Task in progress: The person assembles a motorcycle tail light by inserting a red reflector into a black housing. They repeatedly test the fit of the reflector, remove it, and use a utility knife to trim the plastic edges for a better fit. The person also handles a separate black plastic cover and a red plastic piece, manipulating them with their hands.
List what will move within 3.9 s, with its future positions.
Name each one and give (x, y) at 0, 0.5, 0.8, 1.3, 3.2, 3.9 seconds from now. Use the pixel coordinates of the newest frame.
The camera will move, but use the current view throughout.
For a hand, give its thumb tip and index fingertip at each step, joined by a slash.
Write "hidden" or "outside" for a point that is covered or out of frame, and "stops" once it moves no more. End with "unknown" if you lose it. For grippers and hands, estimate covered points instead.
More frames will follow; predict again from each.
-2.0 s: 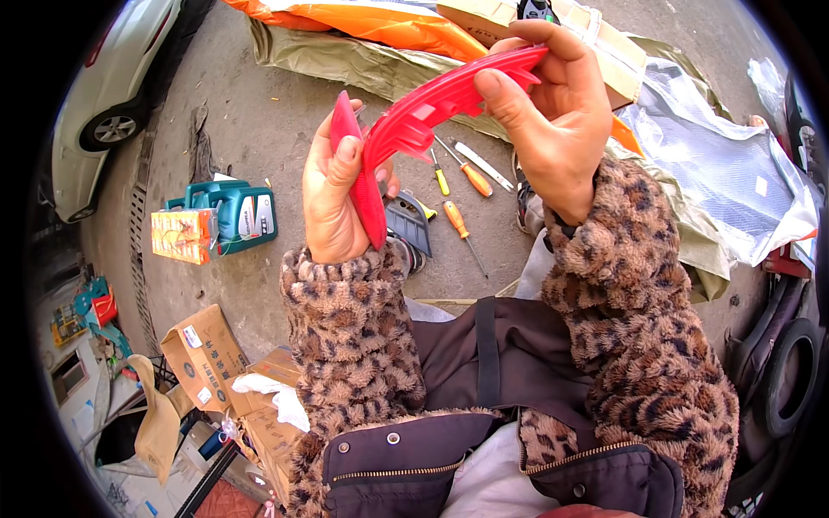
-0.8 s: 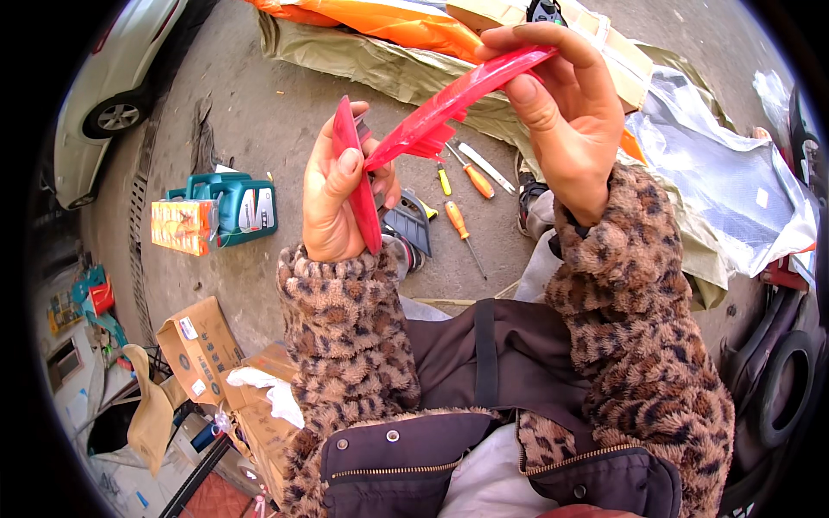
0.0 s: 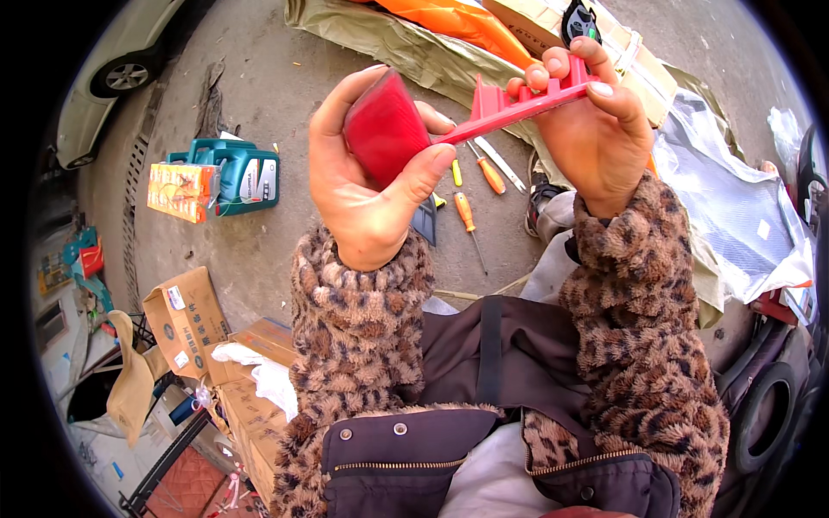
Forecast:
long red plastic reflector: (516, 106) (529, 105) (593, 73) (588, 118) (255, 154) (278, 117)
small red plastic cover: (386, 129) (392, 130) (385, 141) (437, 185) (416, 160) (416, 160)
yellow and black utility knife: (438, 201) (438, 201) (438, 201) (438, 201) (438, 201) (412, 200)
left hand: (453, 152)/(368, 65) (440, 138)/(375, 67) (377, 107)/(377, 97) (436, 168)/(426, 156) (226, 142)/(264, 111) (280, 115)/(313, 92)
right hand: (606, 91)/(578, 40) (618, 85)/(591, 33) (653, 66)/(636, 52) (652, 90)/(633, 78) (468, 200)/(475, 198) (437, 207)/(436, 199)

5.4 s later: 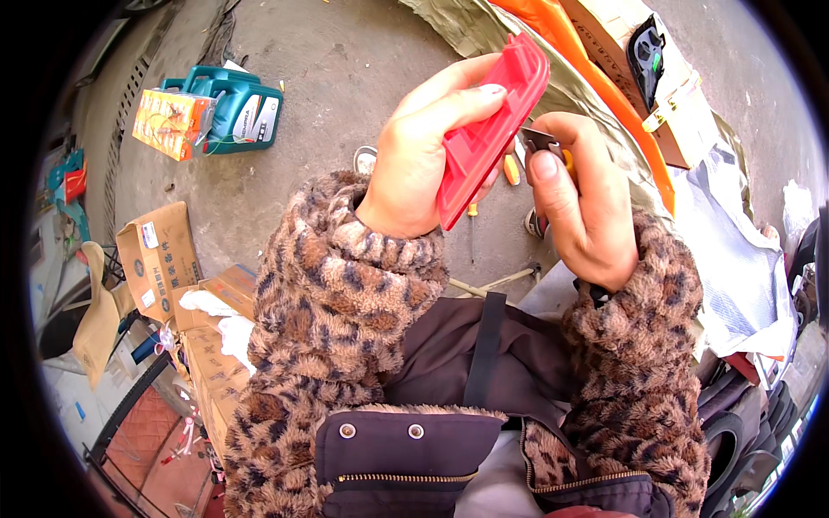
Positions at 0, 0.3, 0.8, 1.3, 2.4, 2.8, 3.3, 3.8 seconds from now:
long red plastic reflector: (492, 127) (484, 123) (470, 117) (477, 119) (485, 142) (487, 144) (488, 149) (488, 157)
yellow and black utility knife: (554, 150) (568, 188) (575, 171) (548, 147) (613, 95) (517, 157) (526, 133) (515, 161)
left hand: (485, 79)/(510, 64) (471, 78)/(496, 64) (453, 74)/(489, 61) (466, 75)/(492, 53) (473, 103)/(506, 75) (472, 105)/(510, 83) (490, 113)/(521, 91) (483, 114)/(511, 98)
right hand: (535, 158)/(534, 133) (547, 169)/(535, 126) (570, 155)/(552, 83) (528, 161)/(529, 130) (589, 114)/(596, 112) (517, 178)/(531, 167) (544, 146)/(565, 152) (535, 179)/(538, 168)

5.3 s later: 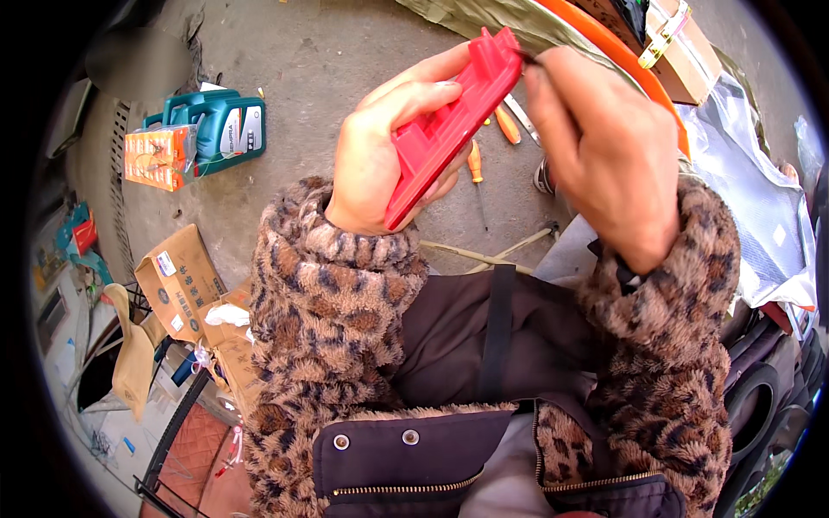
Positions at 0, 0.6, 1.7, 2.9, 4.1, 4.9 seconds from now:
long red plastic reflector: (453, 126) (422, 87) (428, 91) (441, 106) (451, 106) (447, 112)
yellow and black utility knife: (530, 60) (568, 31) (555, 35) (453, 144) (452, 154) (467, 99)
left hand: (438, 79)/(483, 54) (411, 50)/(488, 17) (407, 37)/(495, 11) (415, 49)/(441, 27) (428, 56)/(455, 24) (417, 60)/(456, 19)
right hand: (542, 81)/(562, 82) (567, 48)/(586, 64) (556, 54)/(579, 67) (479, 163)/(486, 145) (483, 151)/(480, 136) (486, 130)/(486, 116)

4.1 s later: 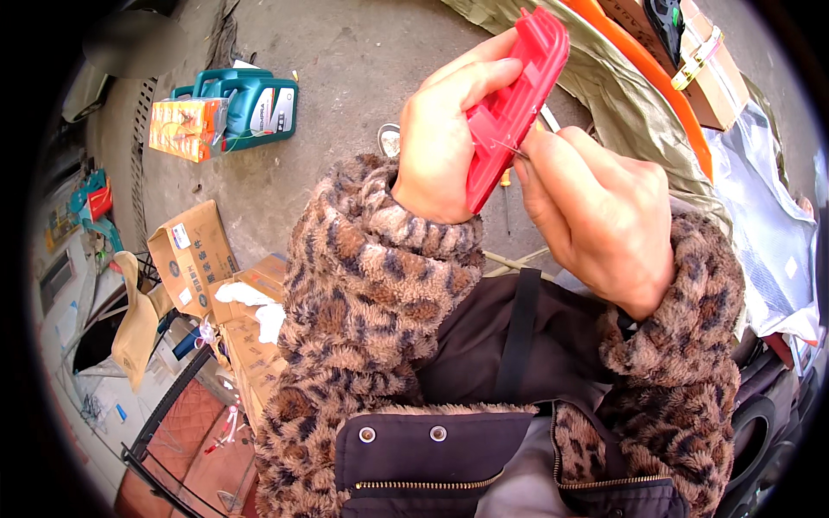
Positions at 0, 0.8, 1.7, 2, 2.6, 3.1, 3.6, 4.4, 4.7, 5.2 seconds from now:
long red plastic reflector: (514, 107) (511, 113) (514, 115) (512, 117) (511, 111) (503, 106) (511, 109) (542, 104) (583, 83) (597, 60)
yellow and black utility knife: (517, 153) (537, 104) (522, 143) (524, 136) (582, 123) (624, 116) (634, 117) (651, 104) (671, 105) (706, 129)
left hand: (501, 57)/(524, 31) (492, 59)/(527, 26) (494, 63)/(524, 39) (502, 62)/(547, 33) (491, 66)/(523, 46) (496, 56)/(540, 44) (502, 59)/(543, 50) (497, 36)/(570, 72) (533, 78)/(559, 74) (428, 47)/(463, 9)
right hand: (545, 154)/(545, 140) (551, 135)/(553, 122) (544, 157)/(549, 141) (552, 143)/(559, 131) (630, 31)/(635, 41) (592, 49)/(586, 65) (589, 57)/(583, 38) (598, 64)/(588, 27) (616, 88)/(617, 46) (689, 92)/(698, 60)

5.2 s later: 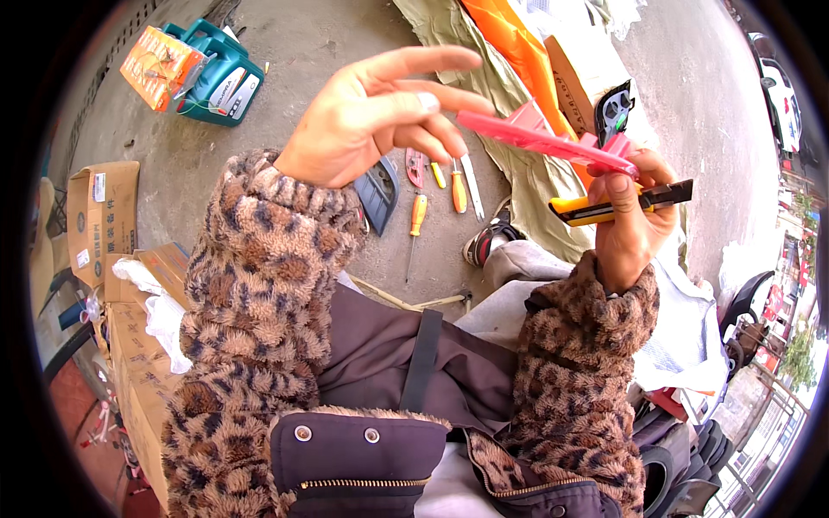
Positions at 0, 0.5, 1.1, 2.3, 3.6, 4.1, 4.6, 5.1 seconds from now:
long red plastic reflector: (547, 140) (440, 115) (467, 190) (459, 196) (455, 200) stops
yellow and black utility knife: (619, 203) (496, 230) (508, 186) (529, 162) (491, 181) (483, 195) (508, 171) (571, 141)
left hand: (434, 90)/(464, 70) (420, 60)/(476, 66) (471, 132)/(492, 161) (473, 144)/(489, 176) (469, 145)/(480, 185) stops
right hand: (613, 175)/(627, 153) (447, 222)/(482, 183) (510, 195)/(514, 176) (529, 173)/(541, 182) (507, 192)/(514, 186) (493, 203)/(501, 197) (515, 186)/(522, 177) (566, 149)/(561, 161)

